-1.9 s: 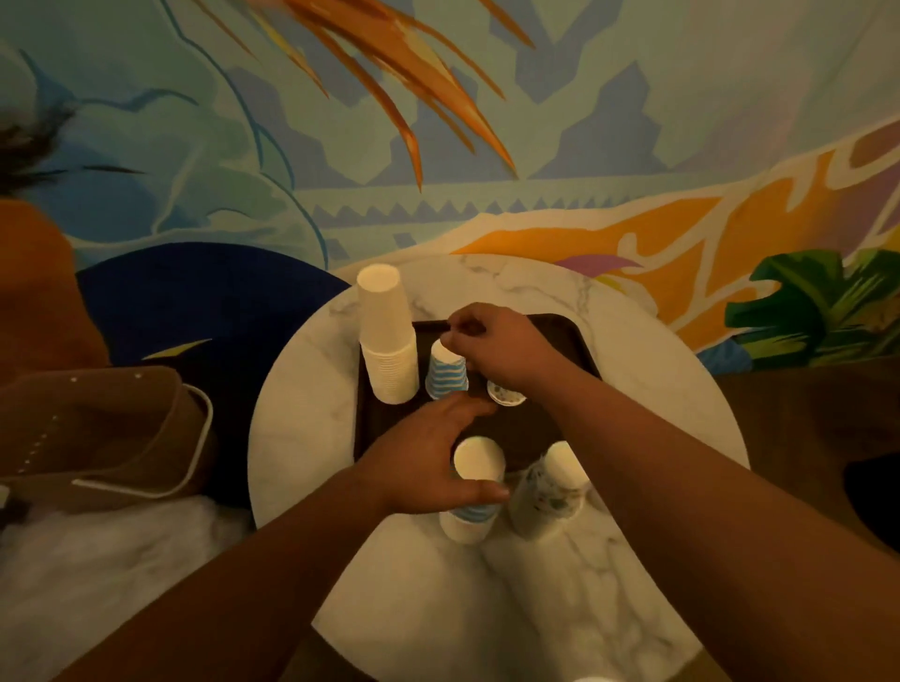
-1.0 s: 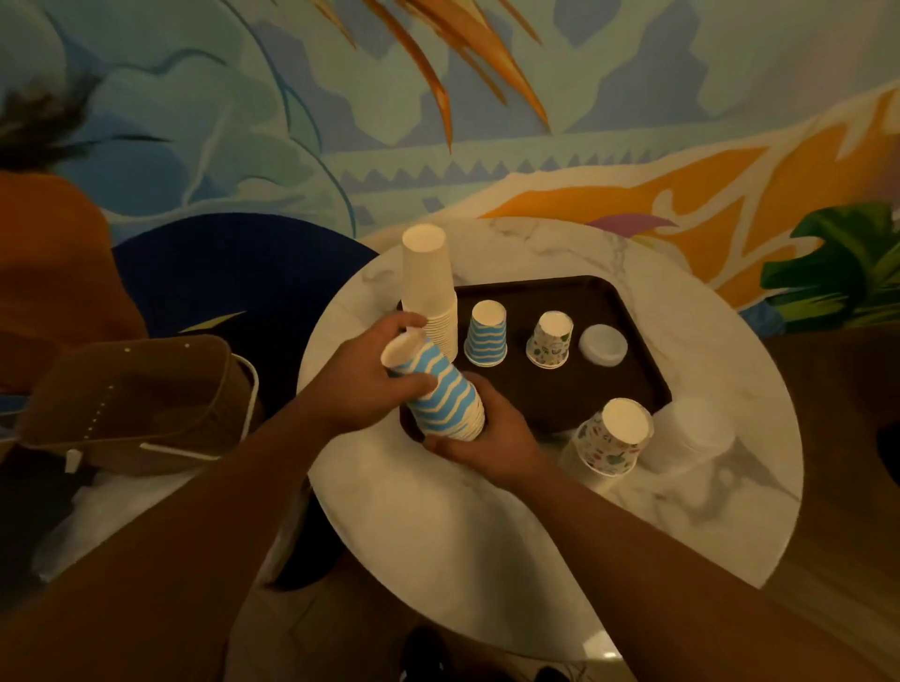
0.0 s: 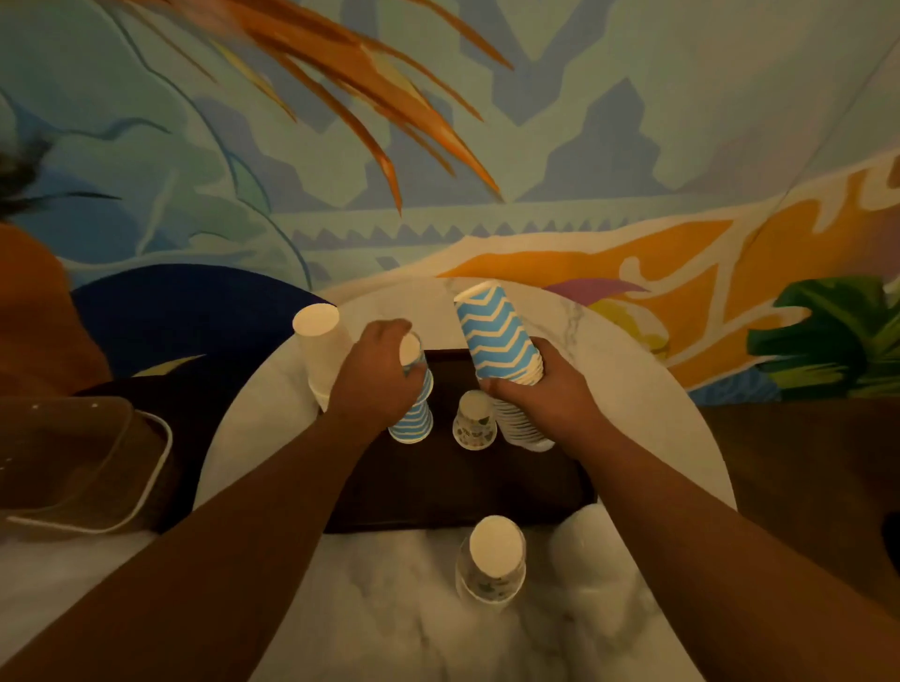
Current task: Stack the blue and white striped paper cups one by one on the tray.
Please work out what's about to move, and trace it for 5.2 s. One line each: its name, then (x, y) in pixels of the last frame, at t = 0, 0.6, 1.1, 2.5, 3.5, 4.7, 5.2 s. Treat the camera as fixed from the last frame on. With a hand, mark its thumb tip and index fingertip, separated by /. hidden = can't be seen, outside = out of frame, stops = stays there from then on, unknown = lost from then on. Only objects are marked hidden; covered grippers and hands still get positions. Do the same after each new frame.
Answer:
stack of blue and white striped paper cups: (505, 363) (478, 378) (488, 384) (491, 388) stops
blue and white striped paper cup: (412, 373) (409, 409) (409, 409) hidden hidden hidden hidden
blue and white striped paper cup: hidden hidden hidden (414, 367) (409, 403) hidden hidden
blue and white striped paper cup: hidden hidden hidden hidden (392, 310) (409, 400) hidden
blue and white striped paper cup: hidden hidden hidden hidden hidden (392, 301) (411, 405)
left hand: (418, 362)/(404, 323) (459, 303)/(442, 283) (403, 271)/(374, 258) (422, 363)/(401, 341) (405, 297)/(370, 268) (404, 290)/(375, 270) (437, 325)/(420, 312)
right hand: (483, 383)/(505, 347) (462, 407)/(477, 369) (470, 406)/(490, 377) (475, 407)/(494, 386) (475, 410)/(495, 389) (477, 414)/(500, 392) (468, 422)/(485, 396)

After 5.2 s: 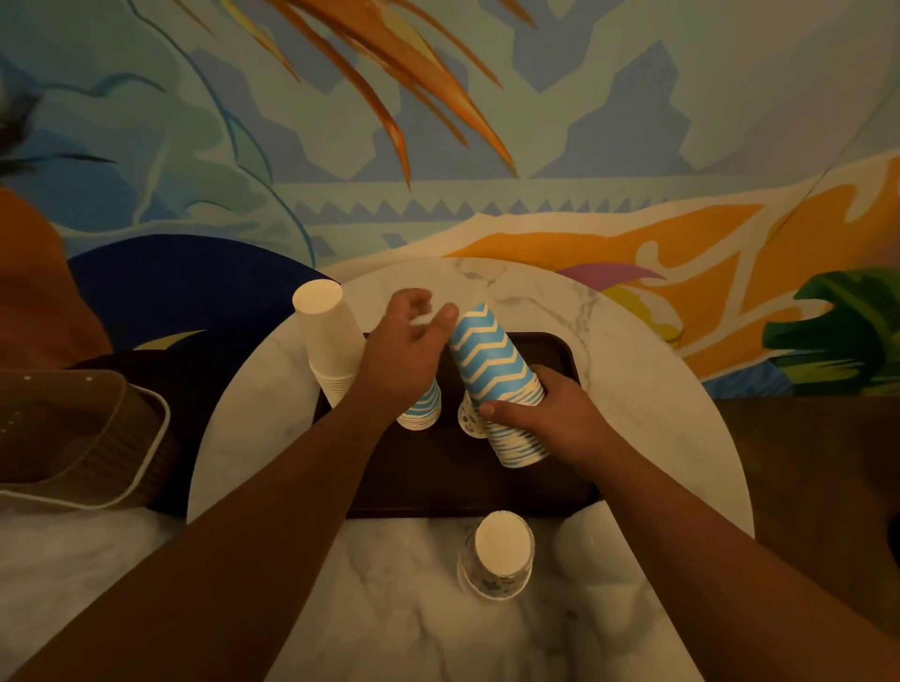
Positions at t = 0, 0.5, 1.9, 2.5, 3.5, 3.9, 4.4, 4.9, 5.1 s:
stack of blue and white striped paper cups: (498, 381) (496, 385) (506, 385) (479, 374) (487, 372) (488, 364) (509, 372) (477, 361) (487, 365)
blue and white striped paper cup: hidden hidden (420, 351) (426, 404) hidden hidden hidden hidden hidden
blue and white striped paper cup: hidden hidden hidden hidden hidden (454, 322) (419, 360) hidden hidden
left hand: (448, 307)/(430, 292) (417, 246)/(391, 233) (428, 341)/(404, 308) (468, 321)/(455, 310) (469, 318)/(448, 303) (445, 295)/(437, 293) (425, 346)/(401, 326) (455, 324)/(445, 310) (431, 297)/(419, 289)
right hand: (477, 412)/(496, 384) (477, 410)/(494, 379) (488, 410)/(506, 394) (468, 413)/(478, 386) (470, 409)/(491, 379) (473, 401)/(499, 369) (495, 401)/(525, 381) (467, 401)/(488, 365) (473, 405)/(495, 365)

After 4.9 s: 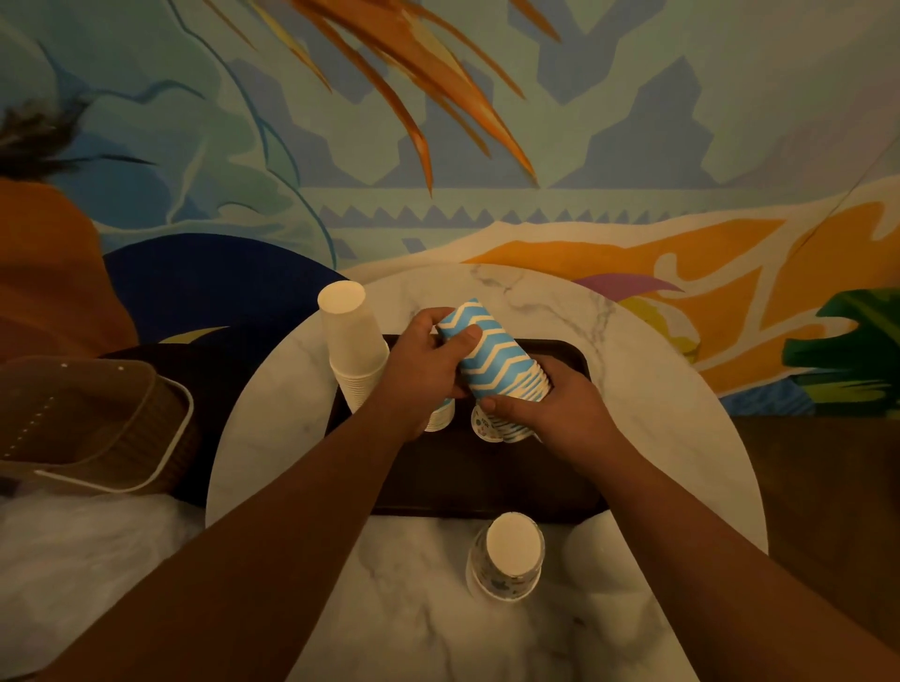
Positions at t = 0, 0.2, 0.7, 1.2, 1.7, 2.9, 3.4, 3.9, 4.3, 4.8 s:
stack of blue and white striped paper cups: (494, 364) (503, 368) (520, 372) (491, 361) (517, 376) (513, 357) (508, 357) (517, 354) (499, 350) (524, 360)
blue and white striped paper cup: hidden (461, 321) (437, 368) (435, 388) hidden hidden hidden hidden hidden hidden
blue and white striped paper cup: hidden hidden hidden (463, 323) (435, 364) hidden hidden hidden hidden hidden
blue and white striped paper cup: hidden hidden hidden hidden hidden hidden (434, 286) (439, 381) (439, 381) hidden
blue and white striped paper cup: hidden hidden hidden hidden hidden hidden hidden hidden (472, 328) (430, 339)
left hand: (474, 327)/(464, 314) (451, 301)/(439, 292) (447, 336)/(425, 313) (462, 294)/(448, 288) (444, 344)/(422, 321) (447, 317)/(430, 307) (424, 264)/(402, 251) (448, 312)/(428, 300) (463, 302)/(455, 300) (442, 328)/(416, 298)
right hand: (483, 403)/(504, 369) (488, 407)/(511, 369) (507, 400)/(533, 373) (476, 400)/(508, 358) (506, 395)/(529, 378) (505, 388)/(535, 365) (501, 379)/(533, 360) (523, 372)/(539, 355) (497, 377)/(526, 350) (528, 371)/(550, 355)

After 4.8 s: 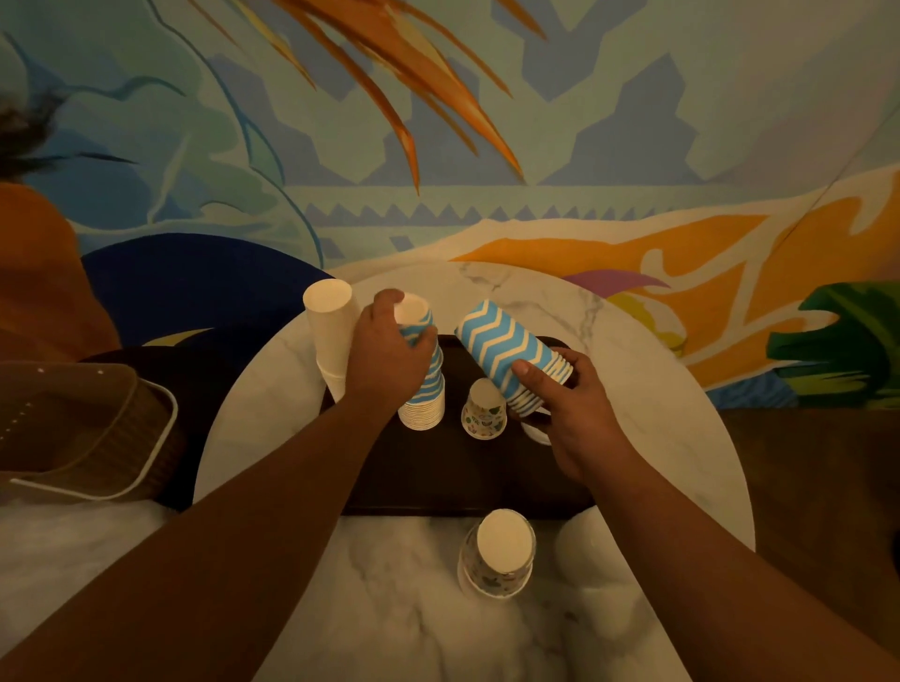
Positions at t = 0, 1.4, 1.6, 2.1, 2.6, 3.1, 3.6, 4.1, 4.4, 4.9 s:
stack of blue and white striped paper cups: (512, 356) (508, 349) (498, 345) (496, 352) (498, 352) (445, 331) (497, 335) (504, 338) (466, 339) (512, 358)
blue and white striped paper cup: hidden (418, 336) (425, 374) (425, 374) hidden hidden hidden hidden hidden hidden
blue and white striped paper cup: hidden hidden hidden (418, 291) (414, 343) (394, 371) (394, 371) hidden hidden hidden
blue and white striped paper cup: hidden hidden hidden hidden hidden hidden (400, 273) (421, 346) (419, 353) (415, 366)
left hand: (430, 325)/(403, 295) (423, 326)/(401, 302) (436, 292)/(414, 281) (409, 261)/(383, 246) (431, 335)/(404, 290) (413, 297)/(411, 290) (397, 255)/(374, 233) (425, 333)/(404, 309) (444, 302)/(427, 293) (416, 264)/(384, 238)
right hand: (516, 366)/(538, 350) (525, 366)/(542, 346) (520, 365)/(528, 347) (502, 369)/(531, 345) (511, 370)/(538, 349) (462, 353)/(483, 330) (510, 350)/(537, 332) (525, 353)/(539, 338) (493, 360)/(499, 335) (525, 372)/(542, 351)

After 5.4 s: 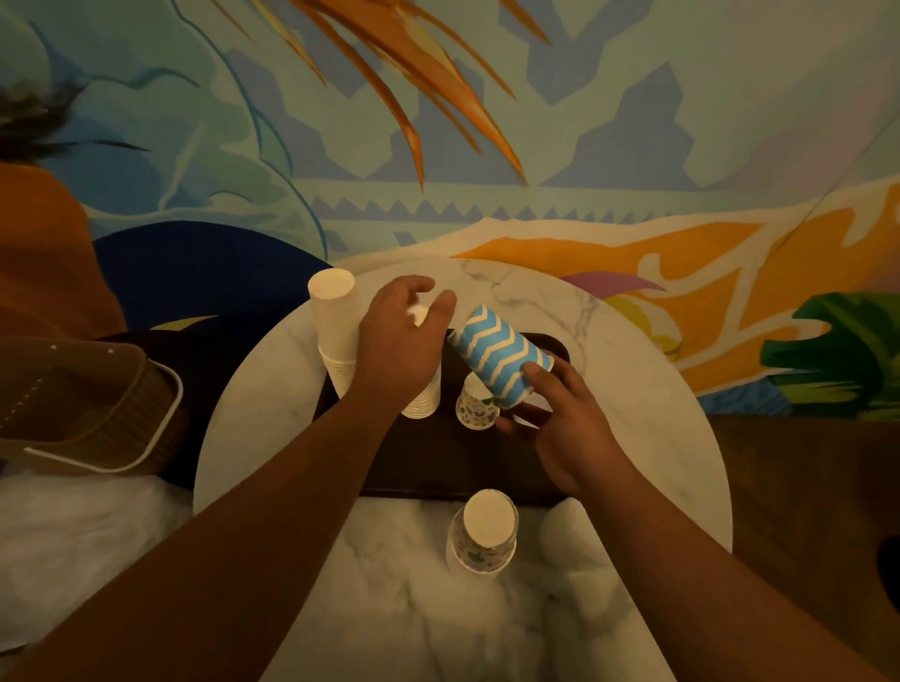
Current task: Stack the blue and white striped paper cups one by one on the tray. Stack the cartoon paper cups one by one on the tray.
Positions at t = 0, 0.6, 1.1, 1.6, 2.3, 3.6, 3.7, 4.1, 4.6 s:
blue and white striped paper cup: (499, 354) (416, 282) (417, 344) stops
cartoon paper cup: hidden hidden hidden hidden (470, 435) (481, 410) (481, 410) hidden hidden
cartoon paper cup: hidden hidden hidden hidden hidden (485, 499) (489, 454) (489, 378) (482, 403)
left hand: (442, 291)/(429, 279) (429, 283)/(402, 245) (455, 365)/(430, 328) (504, 545)/(505, 486) (484, 423)/(469, 367) (504, 525)/(500, 440) (502, 462)/(493, 394) (504, 374)/(482, 334) (501, 549)/(498, 475)
right hand: (524, 368)/(523, 354) (489, 439)/(494, 390) (455, 563)/(468, 500) (447, 575)/(467, 514) (447, 592)/(473, 515) (450, 569)/(471, 501) stops

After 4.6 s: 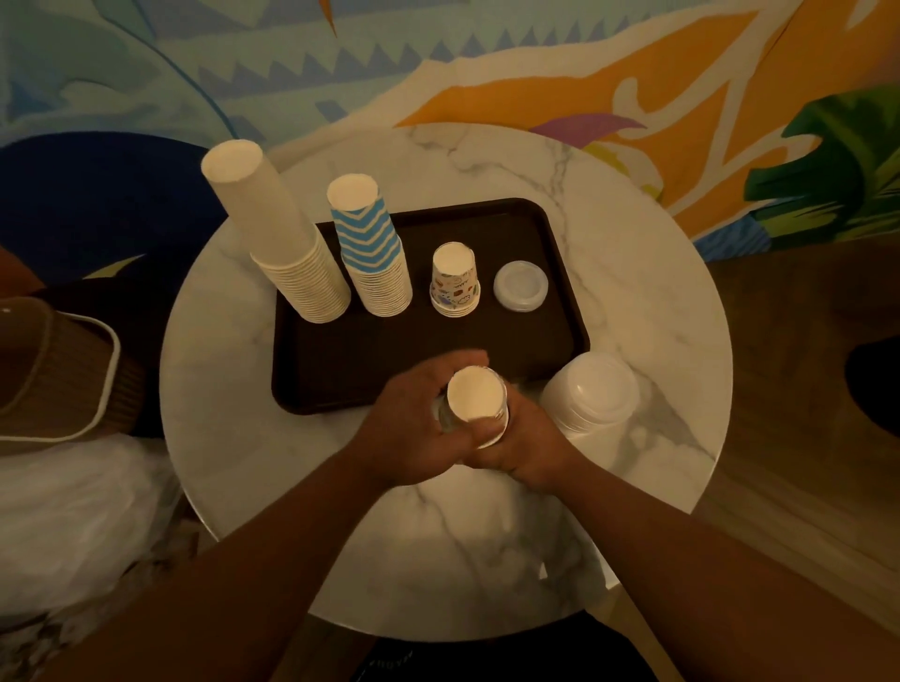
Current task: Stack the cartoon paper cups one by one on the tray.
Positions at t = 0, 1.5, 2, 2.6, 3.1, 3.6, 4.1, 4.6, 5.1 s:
cartoon paper cup: (475, 402) (457, 268) (457, 268) hidden hidden hidden hidden hidden hidden
cartoon paper cup: hidden (475, 401) (458, 335) (456, 267) (456, 267) (456, 267) hidden hidden hidden
cartoon paper cup: hidden hidden hidden hidden (460, 387) (454, 317) (460, 251) (455, 268) hidden
cartoon paper cup: hidden hidden hidden hidden hidden hidden hidden (475, 383) (453, 245)
left hand: (501, 429)/(486, 355) (499, 444)/(474, 352) (473, 329)/(444, 281) (483, 249)/(431, 222) (463, 389)/(451, 338) (451, 306)/(432, 271) (473, 252)/(449, 224) (482, 384)/(471, 327) (467, 226)/(432, 188)
right hand: (455, 459)/(463, 382) (448, 458)/(461, 379) (460, 459)/(469, 389) (459, 464)/(470, 389) (432, 447)/(455, 384) (455, 431)/(476, 375) (457, 439)/(477, 375) (450, 438)/(471, 380) (451, 443)/(472, 385)

